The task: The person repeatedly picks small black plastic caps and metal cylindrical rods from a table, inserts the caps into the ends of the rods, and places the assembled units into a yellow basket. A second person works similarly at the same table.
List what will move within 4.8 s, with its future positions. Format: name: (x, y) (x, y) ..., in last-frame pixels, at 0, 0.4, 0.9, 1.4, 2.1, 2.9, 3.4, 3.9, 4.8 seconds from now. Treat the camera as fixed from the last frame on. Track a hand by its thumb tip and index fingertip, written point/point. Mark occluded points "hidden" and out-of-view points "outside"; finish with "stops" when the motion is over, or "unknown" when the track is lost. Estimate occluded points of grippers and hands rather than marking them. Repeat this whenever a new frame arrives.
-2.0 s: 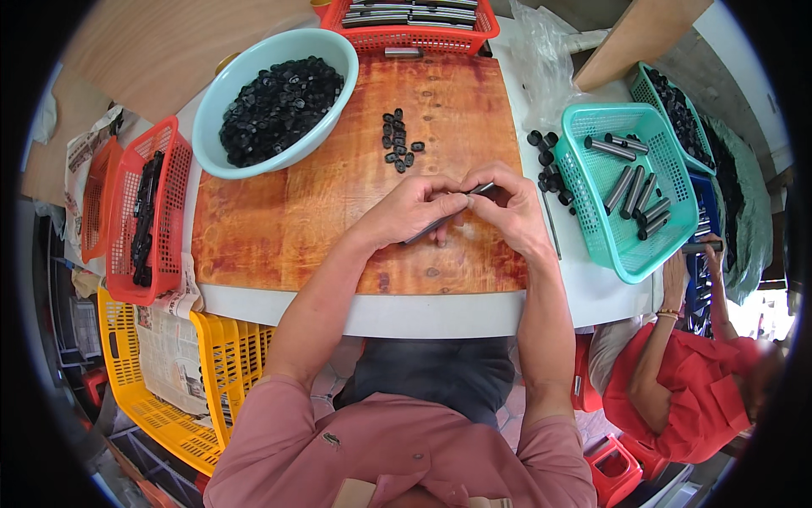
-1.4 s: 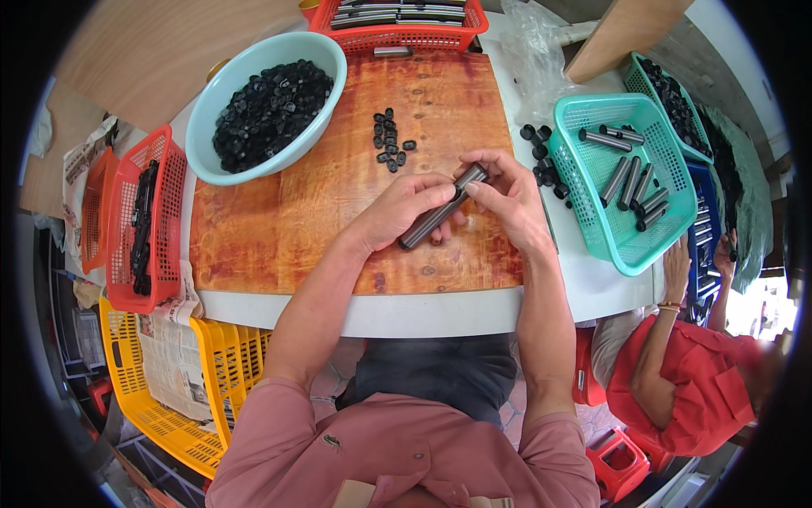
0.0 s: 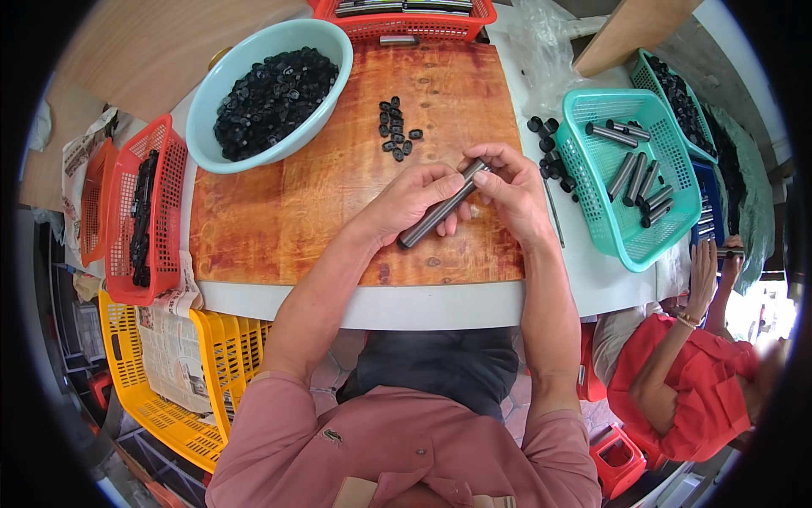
metal tube with black end: (443, 204) (437, 205) (438, 207) (452, 193) (433, 203) (443, 204) (436, 210) (442, 207) (421, 184)
left hand: (457, 171)/(463, 192) (455, 171)/(456, 192) (456, 180)/(456, 195) (461, 191)/(460, 196) (430, 215)/(435, 192) (442, 215)/(428, 205) (443, 220)/(434, 210) (446, 216)/(437, 202) (432, 197)/(420, 185)
right hand: (473, 175)/(467, 153) (471, 174)/(465, 155) (469, 180)/(464, 160) (474, 173)/(470, 160) (457, 203)/(454, 192) (452, 162)/(455, 161) (442, 148)/(452, 152) (443, 142)/(452, 143) (459, 128)/(463, 138)

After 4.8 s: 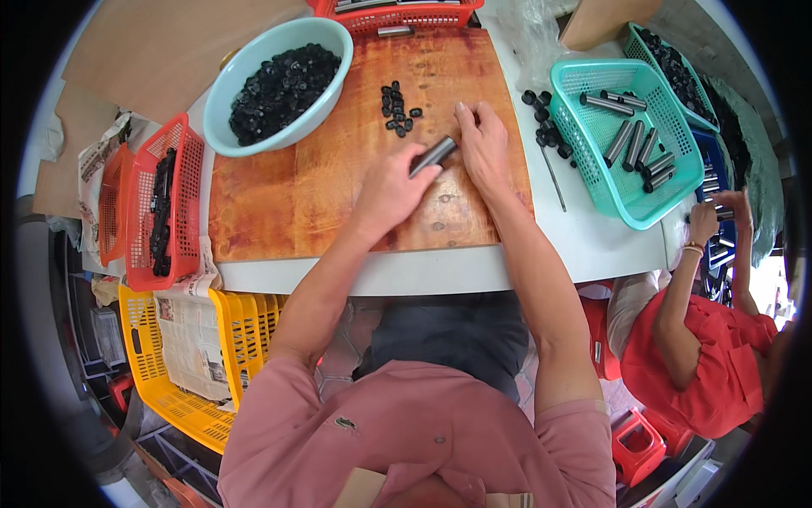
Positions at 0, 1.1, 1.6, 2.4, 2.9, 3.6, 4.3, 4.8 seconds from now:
metal tube with black end: (425, 160) (382, 150) (373, 158) (382, 144) (366, 146) (384, 150) (395, 158) (395, 158)
small black oval cap: (415, 113) (415, 113) (420, 117) (421, 117) (409, 108) (452, 125) (440, 137) (432, 142)
left hand: (435, 171)/(424, 161) (372, 120)/(399, 128) (370, 126)/(391, 138) (398, 139)/(401, 130) (375, 122)/(382, 120) (386, 125)/(401, 123) (388, 134)/(411, 133) (386, 134)/(410, 130)
right hand: (457, 107)/(463, 116) (419, 104)/(419, 97) (428, 114)/(430, 107) (427, 117)/(428, 109) (408, 116)/(407, 99) (457, 132)/(455, 121) (443, 143)/(442, 129) (442, 147)/(443, 127)

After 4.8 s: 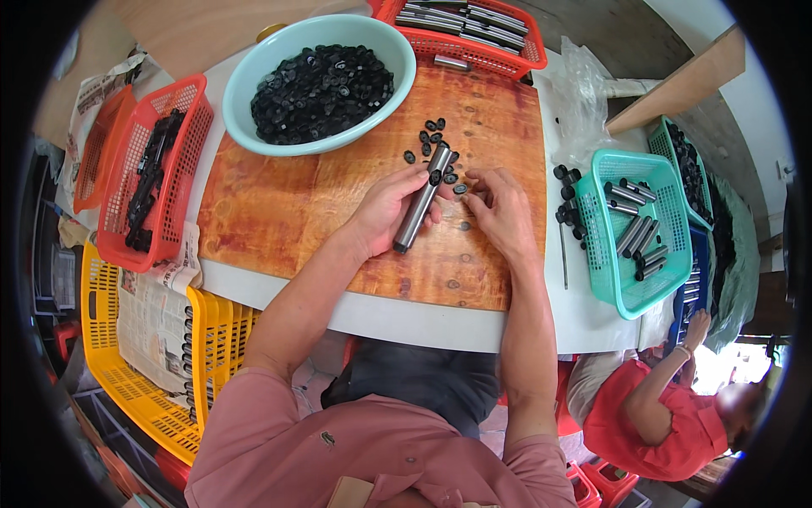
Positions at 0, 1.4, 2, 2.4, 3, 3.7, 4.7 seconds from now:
metal tube with black end: (422, 198) (425, 204) (424, 226) (426, 235) (428, 241) (456, 211) (455, 218)
left hand: (422, 171)/(444, 172) (438, 177)/(448, 178) (447, 199)/(456, 208) (453, 210)/(462, 216) (457, 219)/(466, 215) (449, 224)/(462, 197) (458, 226)/(461, 210)
right hand: (469, 197)/(475, 178) (445, 200)/(449, 184) (457, 183)/(459, 173) (457, 185)/(457, 184) (461, 190)/(461, 187) (472, 211)/(469, 196) (465, 163)/(470, 163)

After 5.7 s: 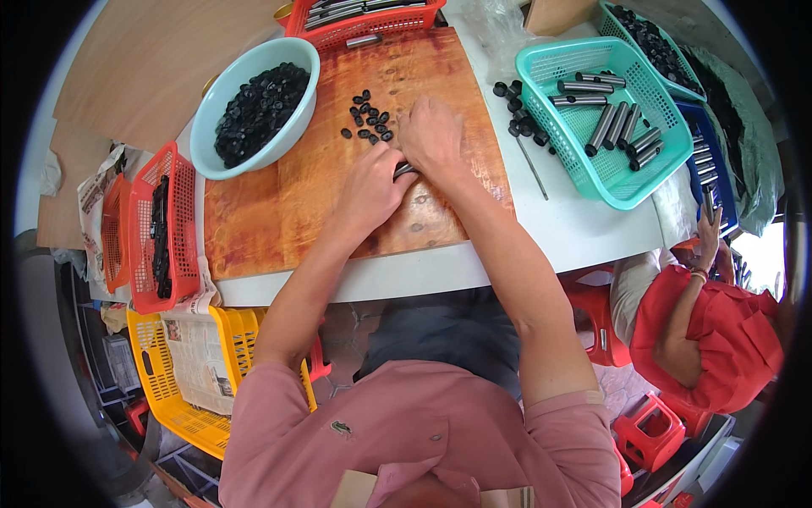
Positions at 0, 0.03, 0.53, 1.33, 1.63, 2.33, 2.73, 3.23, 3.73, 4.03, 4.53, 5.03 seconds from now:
metal tube with black end: (401, 170) (401, 171) (398, 175) (367, 153) (355, 151) (353, 156) (357, 156) (379, 167) (378, 163) (383, 162) (384, 164) (392, 167)
small black oval cap: hidden hidden hidden hidden (366, 138) (366, 138) (366, 138) (366, 138) (371, 133) (373, 130) (370, 124) (338, 129)
left hand: (414, 176)/(406, 160) (415, 176)/(407, 160) (415, 178)/(406, 166) (359, 122)/(376, 122) (338, 122)/(362, 115) (336, 127)/(358, 119) (339, 126)/(361, 121) (369, 135)/(391, 136) (363, 133)/(387, 129) (368, 135)/(388, 132) (371, 137)/(388, 132) (380, 139)/(396, 128)
right hand: (403, 114)/(418, 112) (405, 113)/(419, 112) (407, 119)/(419, 118) (423, 106)/(427, 116) (400, 173)/(413, 176) (379, 91)/(384, 92) (410, 110)/(409, 94) (429, 129)/(436, 118) (429, 144)/(437, 137) (426, 148)/(423, 133) (428, 145)/(428, 131) (402, 152)/(402, 137)

